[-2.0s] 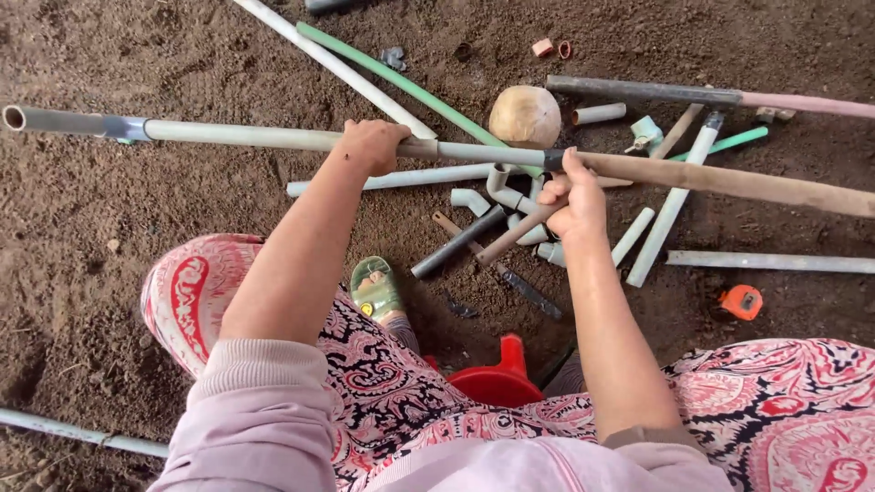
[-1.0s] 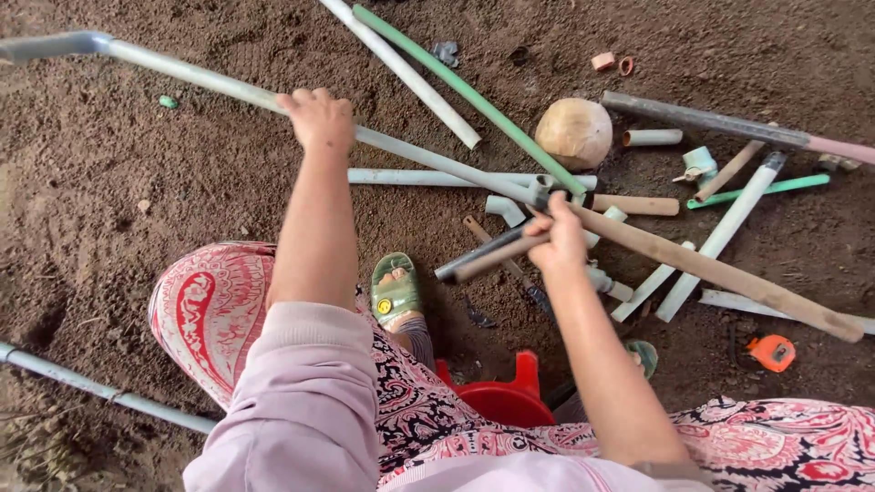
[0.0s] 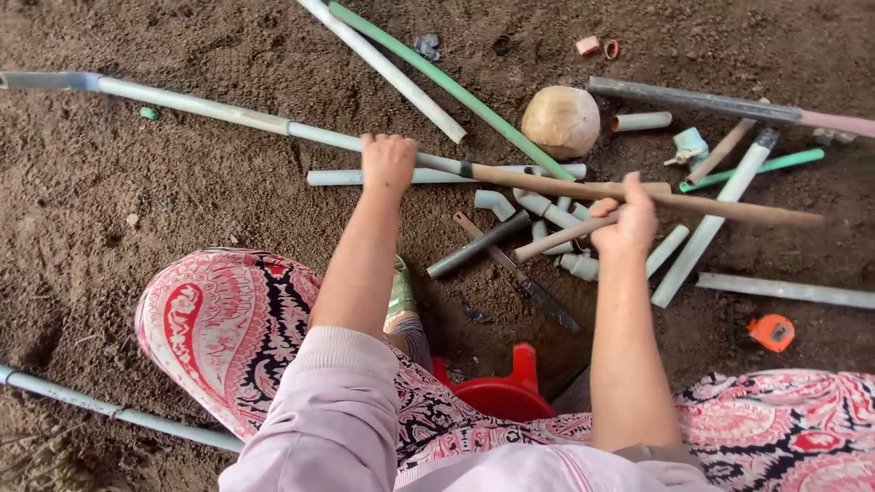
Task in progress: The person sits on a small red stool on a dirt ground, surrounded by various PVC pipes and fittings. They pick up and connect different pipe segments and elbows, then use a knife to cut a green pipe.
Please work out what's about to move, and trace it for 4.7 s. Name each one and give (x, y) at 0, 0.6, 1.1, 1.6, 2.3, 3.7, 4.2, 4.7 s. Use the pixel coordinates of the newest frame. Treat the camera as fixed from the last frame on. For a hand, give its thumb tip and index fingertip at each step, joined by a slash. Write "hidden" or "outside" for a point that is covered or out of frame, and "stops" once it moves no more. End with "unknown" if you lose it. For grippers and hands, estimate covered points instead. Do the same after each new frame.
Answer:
long jointed blue-grey and tan pipe with elbow: (431, 163) (377, 152) (409, 152) (369, 144) (338, 136) hidden (481, 152) (458, 149)
short thin tan pipe: (563, 236) (555, 243) (546, 246) (510, 249) (643, 246) hidden hidden hidden
left hand: (402, 155)/(407, 163) (425, 175)/(430, 158) (486, 183)/(485, 154) (604, 210)/(632, 157) (638, 195)/(652, 181) (264, 133)/(288, 149) (316, 111)/(321, 120) (303, 104)/(316, 114)
right hand: (629, 176)/(635, 191) (604, 194)/(610, 199) (586, 183)/(588, 194) (486, 176)/(494, 173) (705, 182)/(711, 175) unknown

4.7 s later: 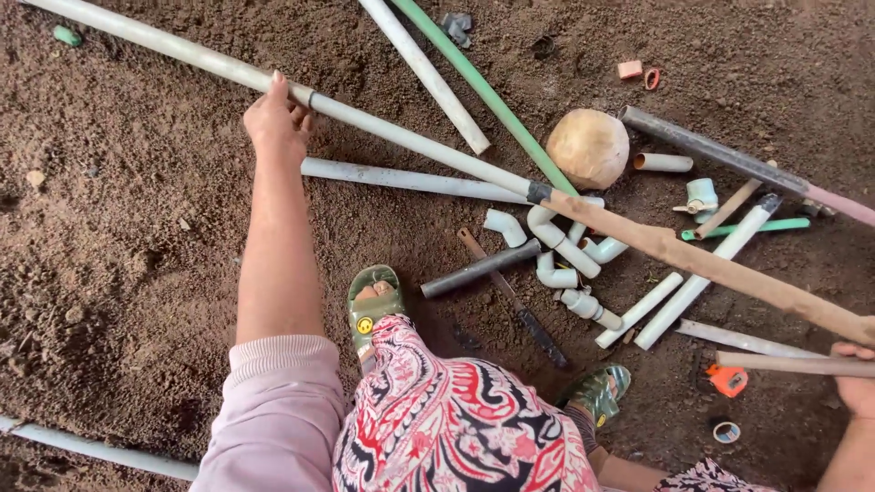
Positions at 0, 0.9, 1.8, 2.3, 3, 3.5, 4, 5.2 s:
long jointed blue-grey and tan pipe with elbow: (465, 164) (344, 91) (334, 93) (404, 66) (389, 46) (337, 42) (323, 41) (390, 45)
short thin tan pipe: hidden (601, 261) (644, 285) (686, 258) (706, 216) (719, 198) (685, 221) (652, 233)
pale grey pipe with black taped end: (706, 273) (706, 273) (706, 273) (706, 273) (706, 273) (706, 273) (706, 273) (710, 252)
left hand: (280, 74)/(296, 89) (347, 188)/(338, 179) (344, 212)/(333, 173) (598, 175)/(620, 122) (581, 160)/(602, 133) (574, 148)/(594, 136) (579, 143)/(585, 133) (557, 158)/(572, 120)

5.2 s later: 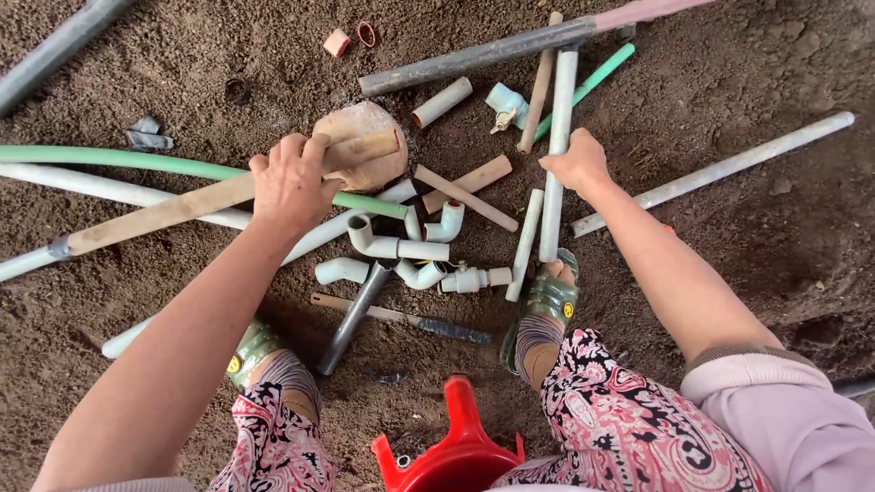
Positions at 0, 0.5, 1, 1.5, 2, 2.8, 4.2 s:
long jointed blue-grey and tan pipe with elbow: (57, 251) (53, 251) (49, 251) (41, 248) (37, 249) (42, 258) (45, 251)
pale grey pipe with black taped end: (558, 150) (553, 131) (486, 168) (474, 175) stops
long dark grey and pink pipe: (581, 27) (581, 27) (581, 27) (590, 33) (642, 61) (633, 65) (612, 67)
left hand: (340, 186)/(325, 143) (338, 187)/(321, 145) (340, 187)/(321, 152) (373, 168)/(364, 137) (367, 164)/(361, 151) (359, 167)/(354, 157) (341, 179)/(325, 144)
right hand: (543, 157)/(572, 140) (538, 113)/(559, 114) (484, 133)/(502, 138) (443, 86)/(436, 72) (497, 117)/(478, 101) (460, 149)/(451, 116) (378, 225)/(385, 195)

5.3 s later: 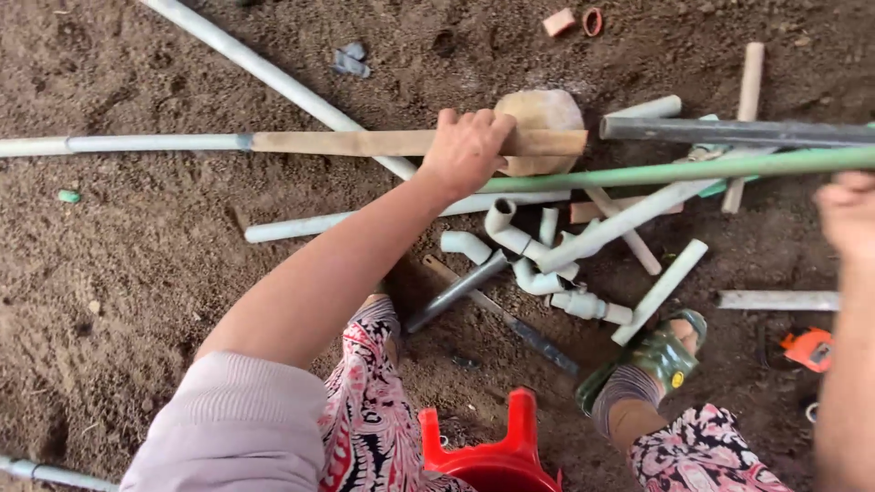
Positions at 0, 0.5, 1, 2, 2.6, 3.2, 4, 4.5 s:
long jointed blue-grey and tan pipe with elbow: (241, 142) (239, 144) (255, 150) (251, 156) (250, 150) (252, 151) (254, 167) (214, 134)
short thin tan pipe: (626, 232) (626, 232) (626, 232) (706, 249) (653, 167) (635, 175) (612, 154) (561, 130)
long dark grey and pink pipe: (834, 135) (834, 135) (834, 135) (834, 135) (834, 135) (834, 135) (834, 135) (872, 151)
long curved green pipe: (711, 169) (749, 172) outside outside stops
left hand: (503, 162)/(501, 136) (495, 163)/(495, 133) (458, 140)/(447, 111) (490, 167)/(486, 144) (490, 166)/(483, 150) (487, 171)/(486, 154) (503, 178)/(519, 139) (488, 150)/(496, 122)
right hand: (859, 164)/(859, 175) (833, 198)/(852, 170) outside (740, 278)/(735, 271) (698, 185)/(691, 168) (662, 193)/(648, 173) (632, 161)/(619, 139) (640, 168)/(636, 137)

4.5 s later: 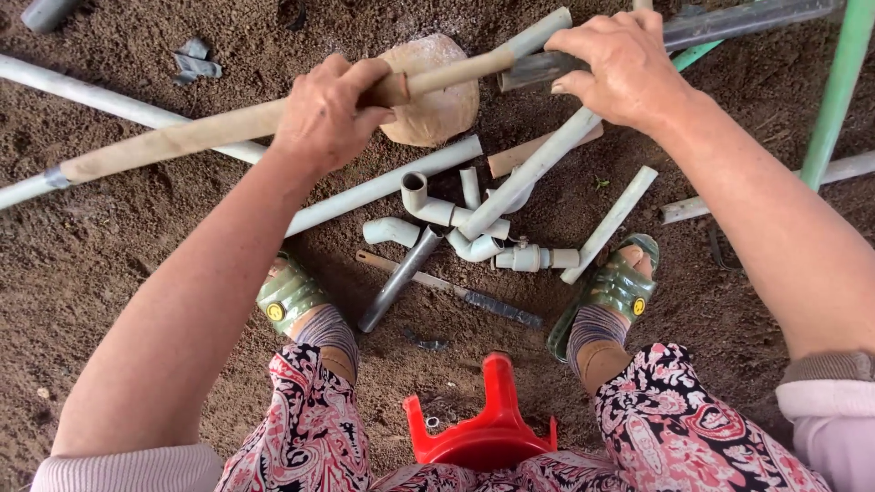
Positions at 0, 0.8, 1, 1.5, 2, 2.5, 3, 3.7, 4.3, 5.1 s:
long jointed blue-grey and tan pipe with elbow: (57, 178) (76, 193) (77, 195) (79, 198) (100, 194) (108, 187) (98, 188) (107, 173) (113, 178) (113, 178)
short thin tan pipe: (458, 72) (457, 93) (460, 98) (461, 95) hidden hidden hidden hidden hidden hidden
pale grey pipe with black taped end: (554, 150) (554, 150) (554, 150) (554, 150) (554, 150) (554, 150) (554, 150) (554, 150) (555, 147) (529, 208)
long dark grey and pink pipe: (779, 12) (773, 17) (776, 17) (775, 15) (783, 13) (776, 20) (646, 53) (763, 20) stops
thin beige pipe piece: (643, 5) (643, 5) (643, 5) (643, 5) (643, 5) (643, 5) (643, 5) (643, 5) (643, 5) (660, 19)
straight light blue-grey pipe: (321, 212) (321, 212) (321, 212) (321, 212) (321, 212) (321, 212) (321, 212) (321, 212) (321, 212) (344, 215)
left hand: (389, 114)/(389, 80) (396, 134)/(401, 82) (408, 129)/(401, 104) (418, 113)/(421, 113) (457, 126)/(446, 109) (439, 118)/(436, 93) (442, 149)/(420, 78) (364, 147)/(338, 90) (340, 193)/(339, 169) (342, 215)/(335, 188)
right hand: (554, 93)/(542, 59) (562, 94)/(552, 50) (561, 96)/(552, 52) (560, 97)/(550, 56) (519, 116)/(506, 88) (513, 110)/(501, 79) (538, 101)/(545, 40) (631, 160)/(633, 147) (557, 154)/(537, 148) (595, 119)/(605, 117)

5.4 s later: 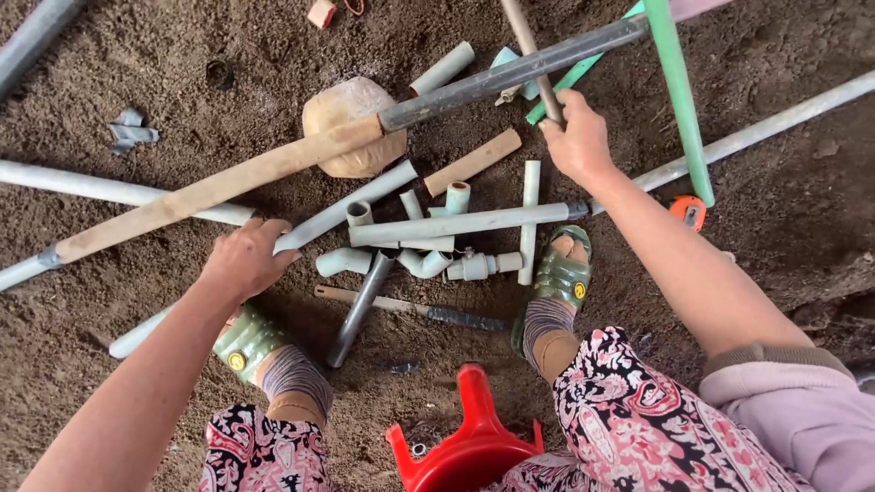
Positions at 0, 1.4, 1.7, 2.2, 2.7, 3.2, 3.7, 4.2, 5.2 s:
pale grey pipe with black taped end: (469, 223) (468, 226) (469, 230) (471, 218) (498, 169) stops
thin beige pipe piece: (532, 57) (511, 145) stops
straight light blue-grey pipe: (282, 245) (274, 254) (212, 233) (228, 260) (217, 257) (221, 254) (221, 254) (222, 258) (250, 270)
saw-blade knife with black taped handle: (412, 307) (412, 307) (412, 307) (412, 307) (412, 307) (413, 307) (413, 312) (445, 282) (477, 113)
left hand: (298, 254)/(285, 230) (299, 252)/(291, 234) (280, 236)/(281, 210) (267, 267)/(274, 239) (258, 263)/(262, 235) (266, 256)/(262, 229) (271, 254)/(267, 226) (284, 253)/(278, 224) (324, 261)/(325, 245)
right hand: (544, 124)/(555, 100) (510, 204)/(517, 197) (517, 202)/(521, 197) (488, 231)/(489, 205) (517, 185)/(512, 154) (475, 324)/(455, 316) (481, 319)/(474, 307) (508, 279)/(481, 271) (526, 205)/(528, 197)

